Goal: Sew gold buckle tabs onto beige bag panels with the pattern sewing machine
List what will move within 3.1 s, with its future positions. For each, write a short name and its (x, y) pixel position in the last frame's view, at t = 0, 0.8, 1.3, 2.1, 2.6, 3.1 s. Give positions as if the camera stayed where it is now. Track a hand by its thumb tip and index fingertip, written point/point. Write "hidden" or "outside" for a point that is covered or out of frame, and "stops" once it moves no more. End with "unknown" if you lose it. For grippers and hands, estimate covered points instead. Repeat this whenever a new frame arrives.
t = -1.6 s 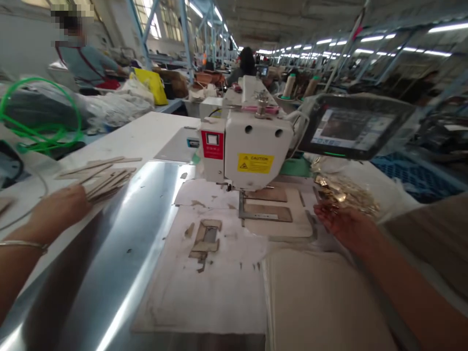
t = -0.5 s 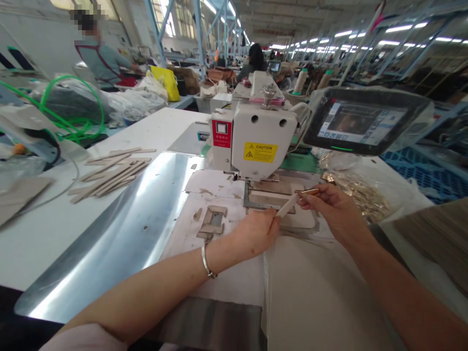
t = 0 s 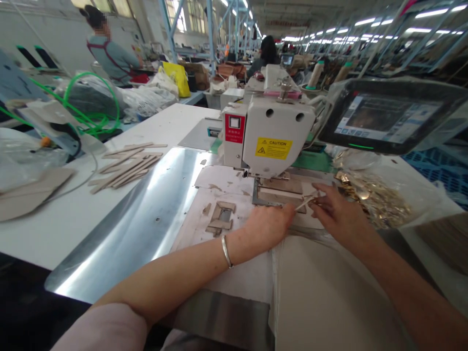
narrow beige strap tab: (301, 206) (294, 196) (289, 193) (297, 195) stops
left hand: (288, 215)/(286, 214) (294, 210)/(290, 190) (291, 210)/(284, 190) (294, 210)/(292, 192) stops
right hand: (311, 206)/(311, 190) (295, 197)/(305, 201) (290, 192)/(301, 196) (295, 197)/(313, 200) (304, 193)/(310, 195) (304, 195)/(308, 191)

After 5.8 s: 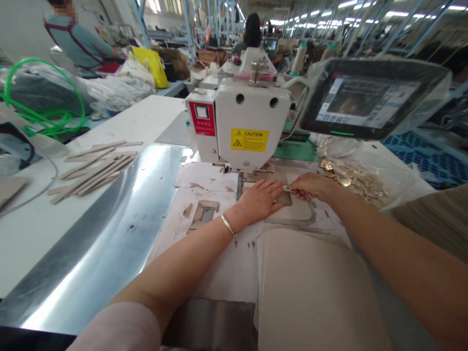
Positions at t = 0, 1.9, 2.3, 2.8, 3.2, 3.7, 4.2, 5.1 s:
narrow beige strap tab: (285, 188) (265, 187) (246, 185) (229, 180) (247, 180) (268, 183) (267, 183) (271, 183)
gold buckle: (292, 190) hidden (268, 188) (252, 182) (269, 184) (290, 186) hidden hidden
beige bag panel: (289, 213) (270, 212) (252, 208) (234, 203) (253, 204) (275, 206) (280, 206) (277, 209)
stack of beige bag panels: (314, 291) (314, 291) (314, 291) (314, 291) (314, 291) (314, 291) (318, 309) (316, 322)
left hand: (283, 205)/(285, 189) (244, 200)/(240, 187) (227, 198)/(222, 187) (210, 193)/(206, 183) (225, 196)/(223, 183) (241, 203)/(244, 190) (279, 235)/(274, 217) (301, 255)/(303, 255)

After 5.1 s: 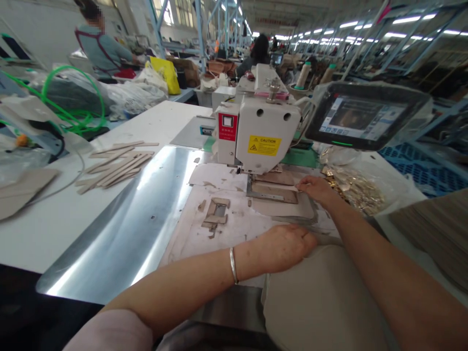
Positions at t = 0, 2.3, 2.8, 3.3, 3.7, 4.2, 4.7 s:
beige bag panel: hidden (382, 271) (303, 205) (284, 205) (279, 207) (281, 206) (283, 204)
stack of beige bag panels: (318, 297) (289, 295) (289, 274) stops
left hand: (305, 248)/(306, 248) (303, 291)/(313, 257) (264, 223)/(274, 218) (258, 221)/(264, 217) (274, 234)/(264, 219) stops
right hand: (297, 186)/(301, 188) (398, 242)/(393, 239) (316, 184)/(316, 184) unknown

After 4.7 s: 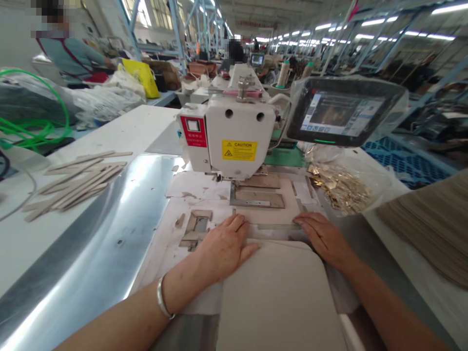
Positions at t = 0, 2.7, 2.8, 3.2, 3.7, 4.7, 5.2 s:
narrow beige strap tab: hidden (71, 174) (80, 166) (273, 203) (276, 199) (267, 194) (265, 193)
gold buckle: hidden (305, 192) (306, 194) (290, 198) (283, 199) hidden hidden
left hand: (258, 246)/(249, 232) (68, 191)/(70, 195) (76, 186)/(80, 189) (253, 210)/(249, 212) (268, 205)/(269, 200) (267, 212)/(261, 191) (262, 213)/(253, 192)
right hand: (304, 225)/(294, 224) (309, 188)/(308, 186) (308, 188)/(306, 186) (288, 198)/(284, 197) (282, 204)/(278, 203) unknown

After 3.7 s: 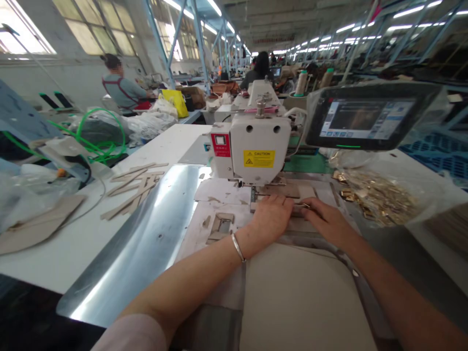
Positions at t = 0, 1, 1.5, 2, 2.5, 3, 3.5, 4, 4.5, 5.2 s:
narrow beige strap tab: (296, 205) (287, 199) (285, 199) (282, 199) (300, 201) (298, 199) (298, 198) (299, 199) (299, 199) (292, 200)
left hand: (288, 210)/(289, 206) (288, 218)/(281, 197) (283, 218)/(272, 198) (279, 216)/(269, 198) (299, 216)/(297, 199) (299, 215)/(296, 198) (298, 216)/(296, 200) (299, 216)/(296, 200) (299, 216)/(296, 198) (287, 214)/(286, 204)

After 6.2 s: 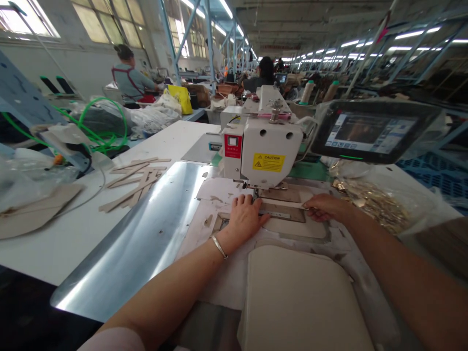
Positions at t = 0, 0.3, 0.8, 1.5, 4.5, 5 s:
beige bag panel: (292, 226) (280, 224) (255, 220) (266, 217) hidden hidden
narrow beige strap tab: (282, 203) (272, 201) (251, 198) (262, 197) hidden hidden
gold buckle: (305, 208) (295, 206) (272, 203) (284, 201) hidden hidden
left hand: (268, 215)/(260, 203) (257, 214)/(250, 203) (236, 210)/(229, 200) (244, 210)/(241, 199) (287, 265)/(275, 237) (284, 253)/(275, 236)
right hand: (297, 205)/(305, 208) (291, 205)/(294, 207) (270, 202)/(271, 204) (282, 199)/(284, 200) (311, 197)/(311, 201) (322, 208)/(320, 198)

